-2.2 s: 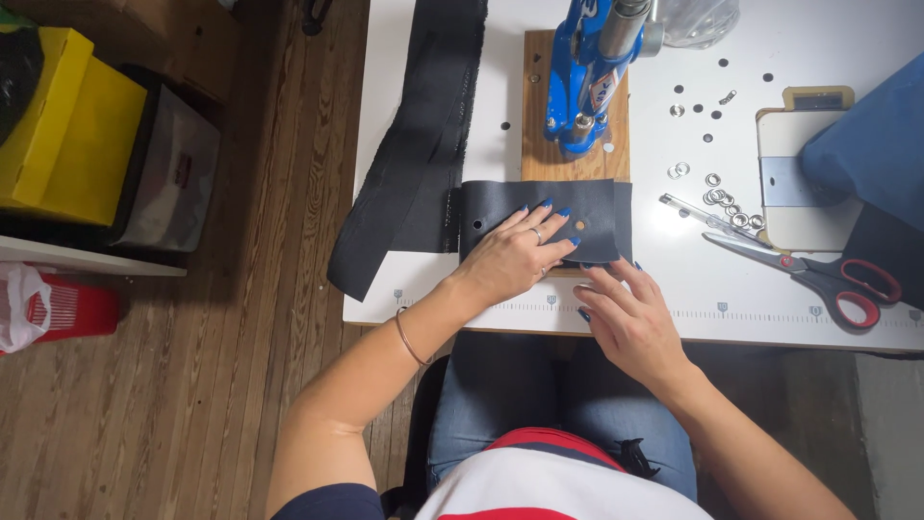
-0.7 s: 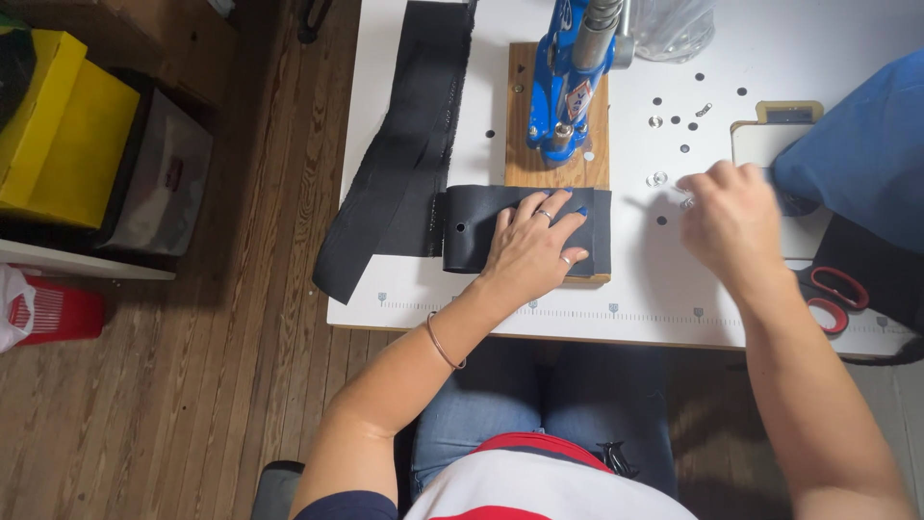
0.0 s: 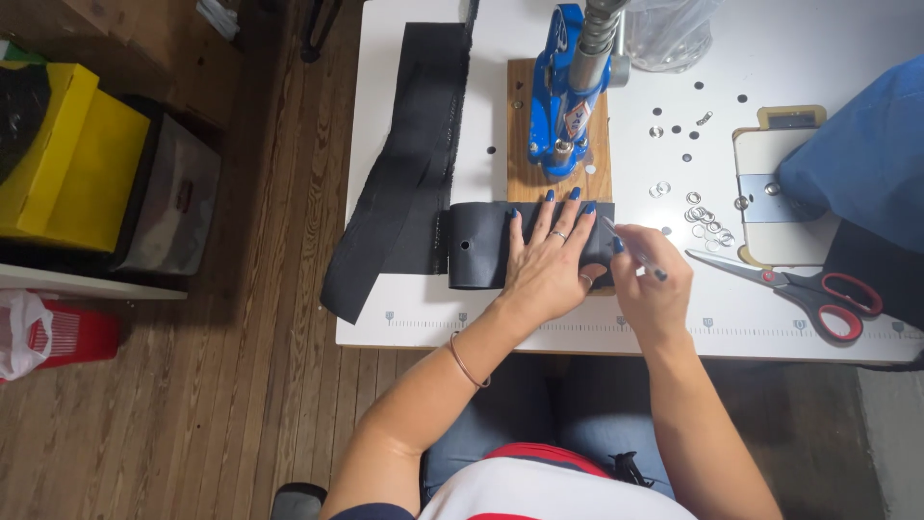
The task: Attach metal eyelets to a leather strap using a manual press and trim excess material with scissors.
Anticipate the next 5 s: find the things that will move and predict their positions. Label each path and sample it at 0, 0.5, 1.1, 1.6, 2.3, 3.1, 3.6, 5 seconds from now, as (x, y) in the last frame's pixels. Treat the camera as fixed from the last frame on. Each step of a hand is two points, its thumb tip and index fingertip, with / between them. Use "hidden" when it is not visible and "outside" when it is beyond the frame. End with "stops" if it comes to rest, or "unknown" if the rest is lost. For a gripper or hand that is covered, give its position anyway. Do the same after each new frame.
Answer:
black strap with punched holes: (525, 244) (523, 244) (522, 243) (527, 244) (528, 243) (533, 249) (534, 245) (545, 247)
clear marking pen: (635, 251) (628, 271) (633, 280) (639, 260) (645, 272) (765, 173) (776, 169) (776, 169)
red and gray scissors: (787, 285) (787, 285) (787, 285) (787, 285) (787, 285) (787, 285) (791, 293) (843, 265)
plain black fabric strip: (878, 267) (878, 267) (878, 267) (878, 267) (878, 267) (878, 267) (878, 267) outside
left hand: (600, 271)/(590, 214) (595, 269)/(588, 213) (594, 271)/(590, 212) (587, 270)/(588, 215) (592, 271)/(590, 213) (473, 228)/(486, 195) (557, 254)/(573, 222) (671, 283)/(692, 255)
right hand: (624, 238)/(618, 227) (618, 258)/(608, 247) (617, 268)/(610, 259) (630, 253)/(616, 243) (628, 262)/(618, 256) (794, 215)/(766, 178) (825, 317)/(808, 299) outside

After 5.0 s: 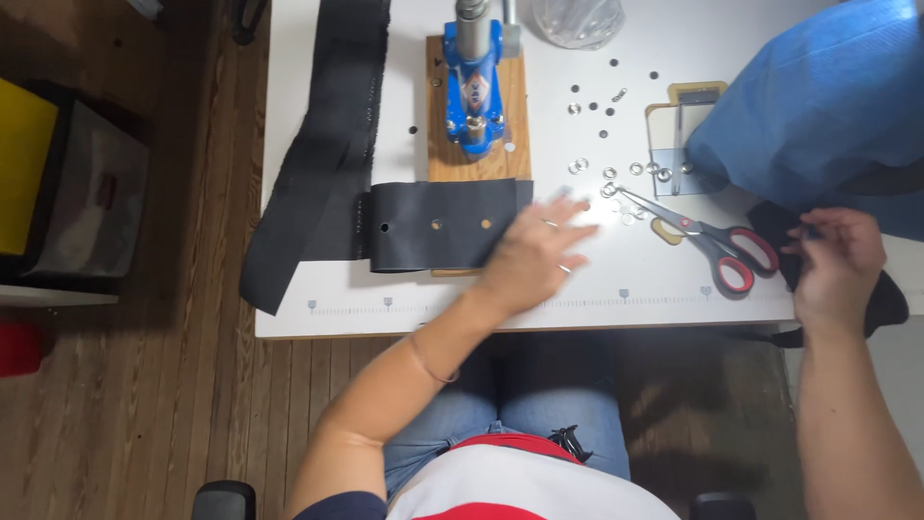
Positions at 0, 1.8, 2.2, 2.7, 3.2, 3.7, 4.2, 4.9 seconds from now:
red and gray scissors: (700, 234) (700, 234) (700, 234) (700, 234) (710, 238) (681, 225) (589, 235) (600, 259)
plain black fabric strip: (866, 267) outside (921, 264) (875, 265) outside (913, 300) (872, 264) (780, 256)
left hand: (579, 259)/(596, 230) (773, 263)/(781, 200) (538, 176)/(551, 156) (600, 234)/(605, 213) (683, 212)/(681, 203) (632, 194)/(641, 201) (554, 206)/(565, 216) (558, 215)/(588, 194)
right hand: (811, 242)/(816, 218) outside (838, 286)/(834, 256) (813, 292)/(868, 259) (894, 293)/outside (831, 308)/(884, 301) (870, 255)/(872, 248) (628, 305)/(619, 239)

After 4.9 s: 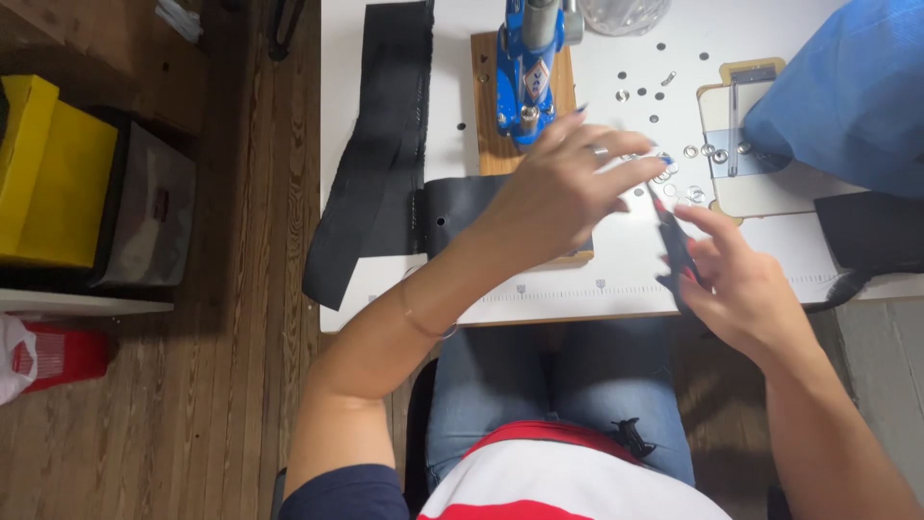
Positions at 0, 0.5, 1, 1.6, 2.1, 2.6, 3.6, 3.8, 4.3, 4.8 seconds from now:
black strap with punched holes: (469, 211) (508, 214) (414, 211) (424, 234) (422, 239) stops
red and gray scissors: (670, 231) (598, 316) (606, 320) (616, 345) (592, 317) (591, 320) (589, 305) (585, 293) (582, 283) (580, 274)
left hand: (618, 192)/(654, 167) (490, 264)/(506, 223) (319, 202)/(230, 156) (515, 256)/(547, 225) (530, 239)/(537, 208) (517, 222)/(541, 196) (511, 223)/(539, 197) (512, 223)/(540, 195) (512, 223)/(538, 196) (522, 223)/(539, 200)
right hand: (690, 282)/(678, 215) (613, 364)/(607, 318) (628, 360)/(604, 321) (641, 390)/(613, 345) (589, 364)/(593, 315) (586, 363)/(590, 315) (579, 347)/(588, 296) (575, 326)/(585, 284) (570, 316)/(582, 274) (563, 307)/(578, 268)

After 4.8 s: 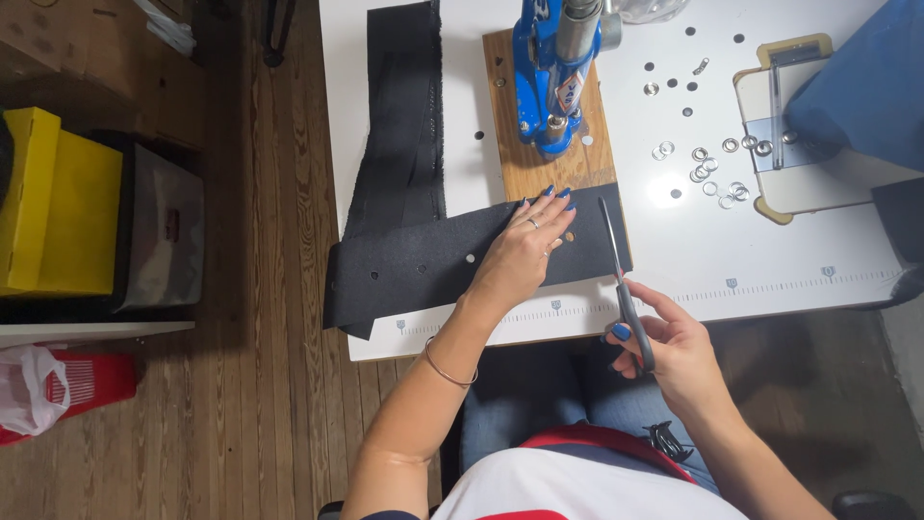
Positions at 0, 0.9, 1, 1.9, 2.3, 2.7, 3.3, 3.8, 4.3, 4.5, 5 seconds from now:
black strap with punched holes: (450, 261) (454, 260) (457, 260) (467, 255) (467, 255) (465, 255) (492, 290) (568, 279) (573, 269) (567, 255) (573, 239)
red and gray scissors: (624, 290) (824, 249) (854, 268) (752, 250) stops
left hand: (556, 238)/(573, 213) (618, 243)/(613, 186) (643, 248)/(633, 189) (789, 338)/(801, 262) (560, 338)/(559, 307) (501, 320)/(518, 293) (485, 292)/(492, 278) (560, 257)/(545, 234) (541, 231)/(497, 163) (532, 179)/(525, 132) (548, 129)/(539, 88)
right hand: (612, 331)/(623, 286) (798, 318)/(839, 256) (830, 331)/(871, 273) (862, 264)/(849, 257) (784, 239)/(779, 213) (607, 276)/(590, 269) (679, 375)/(647, 395) (665, 352)/(655, 323) (593, 234)/(596, 164) (584, 209)/(597, 130) (586, 146)/(601, 83)

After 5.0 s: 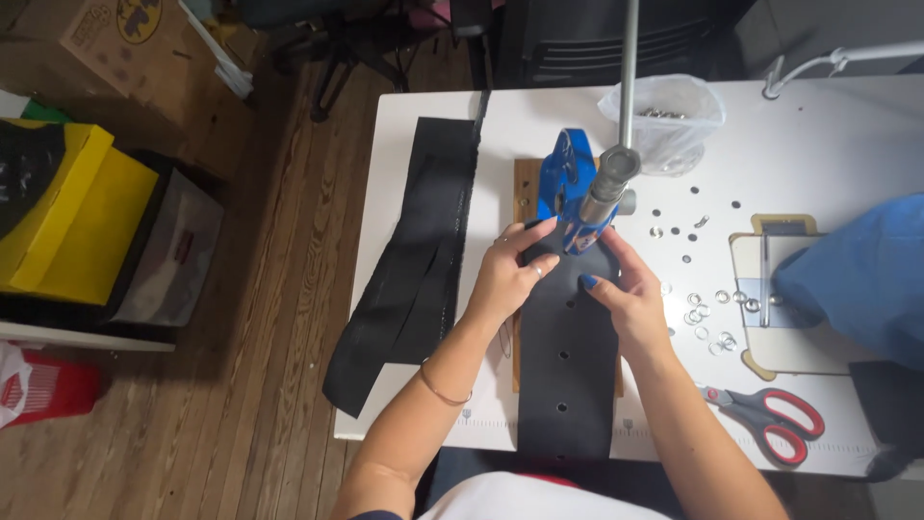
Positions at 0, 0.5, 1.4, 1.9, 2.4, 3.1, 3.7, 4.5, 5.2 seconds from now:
black strap with punched holes: (566, 361) (559, 357) (579, 382) (569, 374) stops
black strap with metal eyelets: hidden hidden hidden hidden outside outside outside (620, 475) (568, 436)
left hand: (557, 258)/(554, 222) (536, 269)/(533, 226) (416, 400)/(421, 389) (450, 402)/(461, 396) (862, 479)/(870, 469) outside (833, 492)/(862, 504) (418, 465)/(446, 479) (408, 413)/(393, 379)
right hand: (589, 280)/(608, 228) (590, 333)/(634, 264) (740, 373)/(769, 342) outside outside outside outside (737, 460)/(726, 445) (728, 463)/(729, 435)

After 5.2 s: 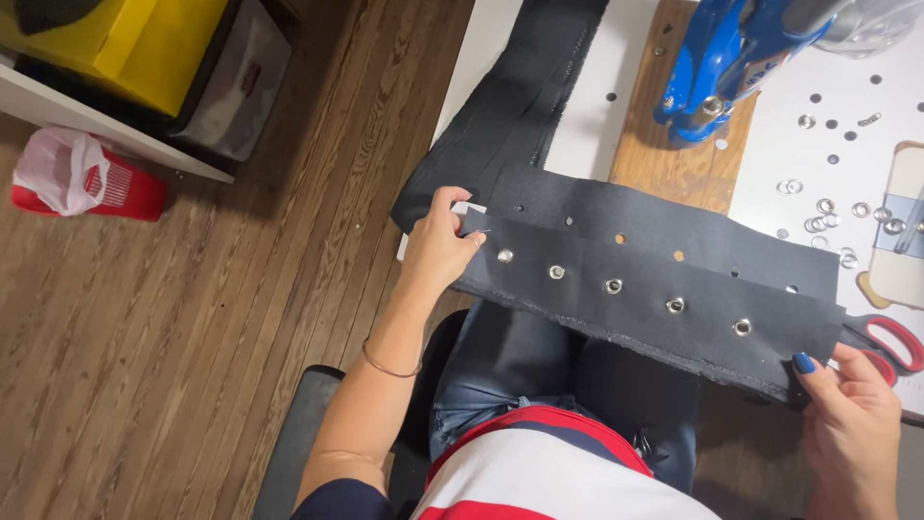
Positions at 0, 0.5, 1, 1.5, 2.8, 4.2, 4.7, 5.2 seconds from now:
black strap with metal eyelets: (635, 296) (632, 294) (614, 296) (608, 284) (639, 284) (667, 309) (640, 298) (627, 289)
left hand: (476, 237)/(467, 201) (480, 235)/(470, 199) (482, 232)/(473, 200) (469, 230)/(469, 202) (445, 249)/(470, 238) (478, 243)/(479, 245) (487, 223)/(469, 235) (475, 212)/(465, 215)
right hand: (801, 360)/(810, 337) (785, 350)/(803, 334) (770, 357)/(774, 344) (774, 352)/(772, 340) (803, 369)/(824, 334) (854, 371)/(876, 339) (801, 339)/(820, 377) (788, 343)/(809, 367)

